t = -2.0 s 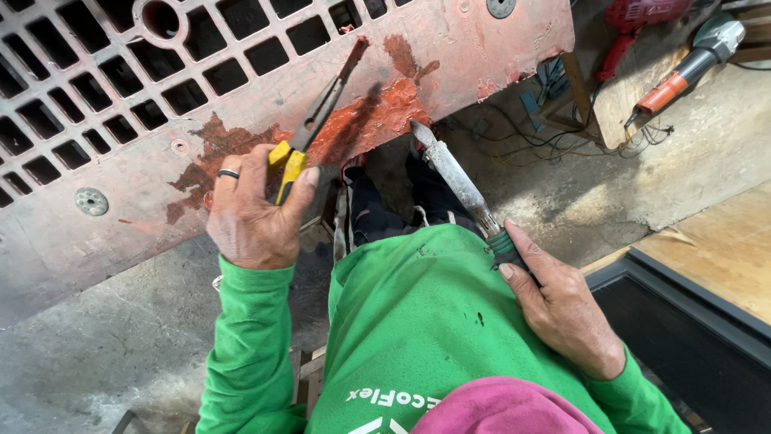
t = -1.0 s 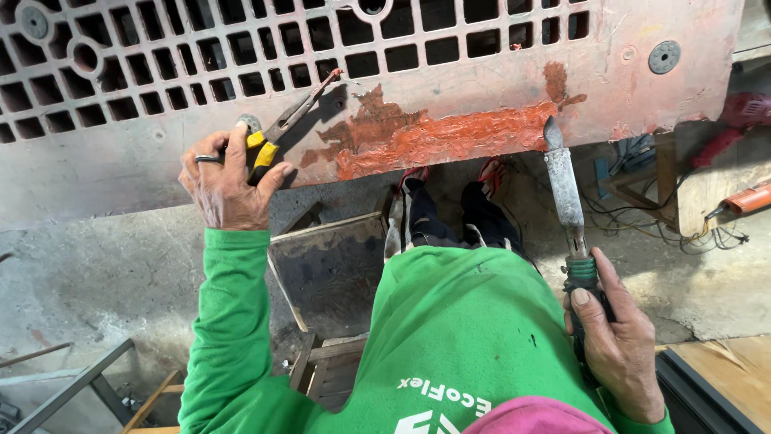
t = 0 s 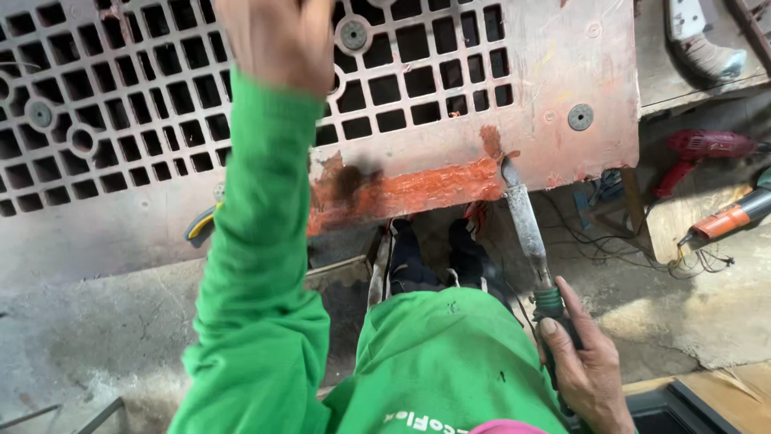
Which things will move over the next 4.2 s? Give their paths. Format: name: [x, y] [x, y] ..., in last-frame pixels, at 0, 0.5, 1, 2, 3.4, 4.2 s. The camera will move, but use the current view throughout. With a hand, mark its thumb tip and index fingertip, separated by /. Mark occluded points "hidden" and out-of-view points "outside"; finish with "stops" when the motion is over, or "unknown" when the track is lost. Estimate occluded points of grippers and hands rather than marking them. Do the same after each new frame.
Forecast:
soldering iron with green handle: [536, 259] [512, 230] [542, 212] [570, 233] [531, 238] [521, 252]
crumpled grey rag: hidden hidden [384, 59] hidden [512, 71] [512, 71]
right hand: [547, 328]/[559, 283] [519, 291]/[533, 248] [542, 267]/[561, 224] [578, 289]/[589, 245] [543, 298]/[556, 253] [526, 311]/[538, 268]

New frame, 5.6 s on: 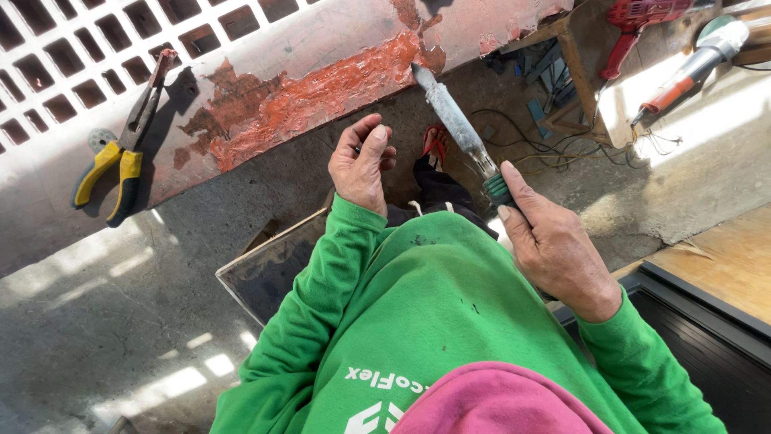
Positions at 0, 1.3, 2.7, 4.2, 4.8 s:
soldering iron with green handle: [477, 154] [473, 150] [485, 135] [479, 135] [480, 144]
left hand: [379, 131]/[376, 120] [383, 140]/[387, 132] [463, 99]/[460, 86] outside outside
right hand: [501, 210]/[504, 160] [494, 206]/[501, 154] [465, 165]/[476, 167] [463, 164]/[473, 158] [467, 175]/[480, 169]

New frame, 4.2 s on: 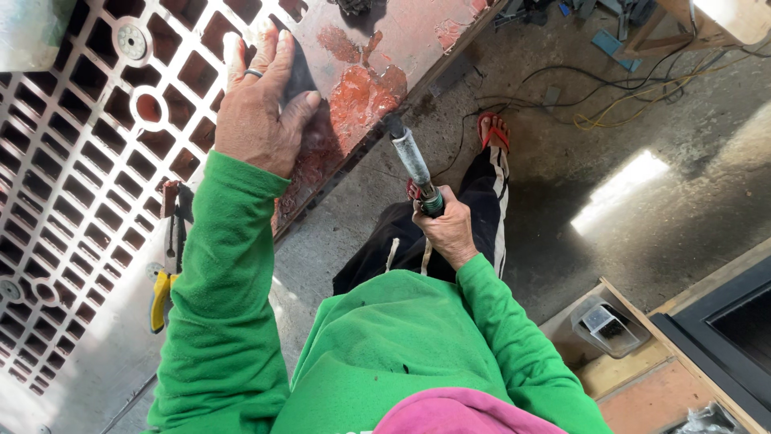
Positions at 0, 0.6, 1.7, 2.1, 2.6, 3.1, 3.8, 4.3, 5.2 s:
soldering iron with green handle: [420, 176] [421, 186] [432, 198] [416, 206] [407, 208] [410, 202] [394, 207] [374, 201] [361, 208]
left hand: [316, 100]/[287, 36] [319, 110]/[287, 47] [361, 229]/[367, 216] [437, 241]/[455, 238] [440, 235]/[451, 229] [441, 227]/[452, 219] [430, 233]/[446, 228] [412, 230]/[436, 229] [409, 230]/[429, 227]
right hand: [413, 210]/[422, 200] [418, 220]/[429, 210] [446, 249]/[449, 216] [445, 251]/[439, 216] [443, 246]/[429, 211] [442, 240]/[432, 204] [430, 256]/[417, 206] [413, 248]/[397, 201] [396, 252]/[378, 207]

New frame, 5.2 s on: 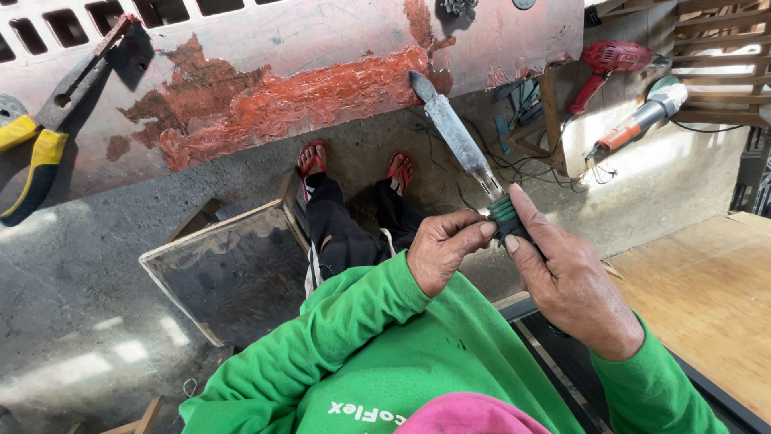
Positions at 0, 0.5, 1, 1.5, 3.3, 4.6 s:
soldering iron with green handle: [484, 177] [494, 179] [495, 195] [497, 196] [527, 203] [523, 160]
crumpled grey rag: [457, 5] [457, 5] [457, 5] [457, 5] [452, 34] [384, 78]
left hand: [487, 227]/[495, 234] [496, 234]/[505, 234] [493, 246]/[502, 246] [498, 251]/[502, 254] [470, 40]/[486, 6] [403, 83]/[406, 41]
right hand: [511, 243]/[513, 186] [523, 249]/[522, 193] [521, 260]/[525, 204] [524, 270]/[524, 217] [535, 267]/[546, 218] [544, 223]/[549, 167]

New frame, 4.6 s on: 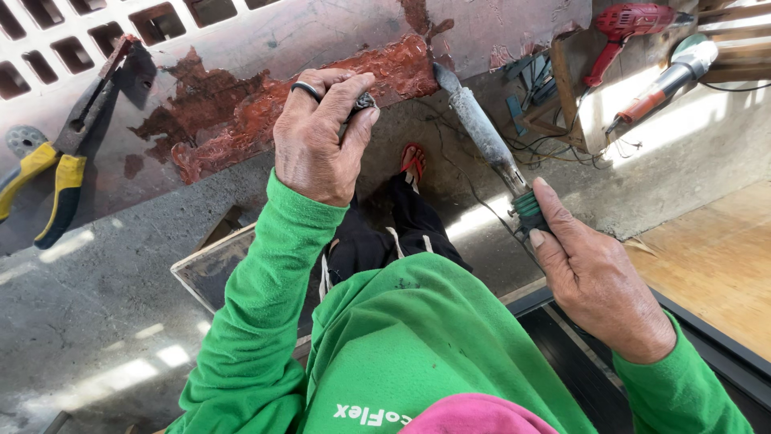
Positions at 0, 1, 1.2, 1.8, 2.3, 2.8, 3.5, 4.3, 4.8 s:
soldering iron with green handle: [508, 171] [492, 182] [491, 178] [490, 182] [475, 198] [481, 188] [507, 199] [507, 188] [357, 214]
crumpled grey rag: [363, 101] [371, 111] [372, 113] [373, 108] [373, 107] [374, 107] [415, 100] [228, 190] [111, 246]
left hand: [371, 113]/[366, 74] [377, 120]/[374, 83] [377, 124]/[374, 84] [375, 120]/[375, 79] [376, 119]/[378, 83] [376, 121]/[376, 87] [411, 106]/[411, 75] [364, 103]/[366, 72] [137, 234]/[99, 231]
right hand: [534, 237]/[537, 177] [516, 249]/[520, 188] [516, 247]/[521, 187] [516, 247]/[517, 187] [507, 260]/[506, 199] [505, 255]/[510, 194] [521, 270]/[531, 217] [525, 262]/[529, 198] [406, 276]/[390, 217]

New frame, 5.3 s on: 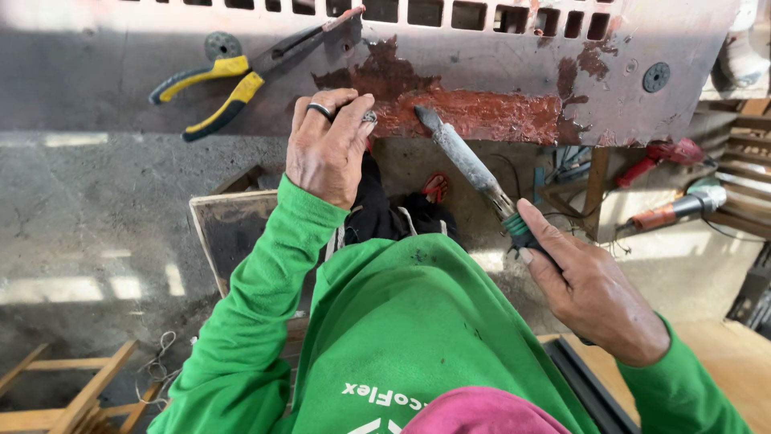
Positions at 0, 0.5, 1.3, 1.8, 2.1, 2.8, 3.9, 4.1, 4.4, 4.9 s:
soldering iron with green handle: [495, 195] [496, 197] [508, 157] [501, 147] [427, 172] [494, 176] [472, 220] [467, 232] [439, 300] [411, 327]
yellow-handled long-nose pliers: [260, 64] [260, 64] [260, 64] [260, 64] [260, 64] [260, 64] [283, 162] [274, 219] [326, 283] [355, 268]
small red plastic strip: [345, 18] [345, 18] [345, 18] [345, 18] [345, 18] [345, 18] [340, 83] [322, 117] [356, 229] [377, 210]
crumpled grey rag: [367, 117] [375, 129] [360, 113] [287, 94] [291, 77] [261, 134] [166, 132] stops
left hand: [369, 128]/[367, 98] [375, 130]/[374, 97] [355, 119]/[346, 93] [281, 115]/[266, 89] [275, 100]/[259, 73] [244, 124]/[227, 99] [274, 212]/[251, 162] [272, 263]/[257, 222] [325, 308]/[316, 285] [352, 292]/[348, 276]
right hand: [525, 261]/[524, 197] [527, 257]/[522, 194] [555, 211]/[535, 145] [558, 201]/[542, 146] [474, 224]/[457, 167] [479, 237]/[498, 190] [456, 271]/[480, 221] [438, 277]/[471, 234] [407, 326]/[441, 298] [384, 353]/[413, 327]

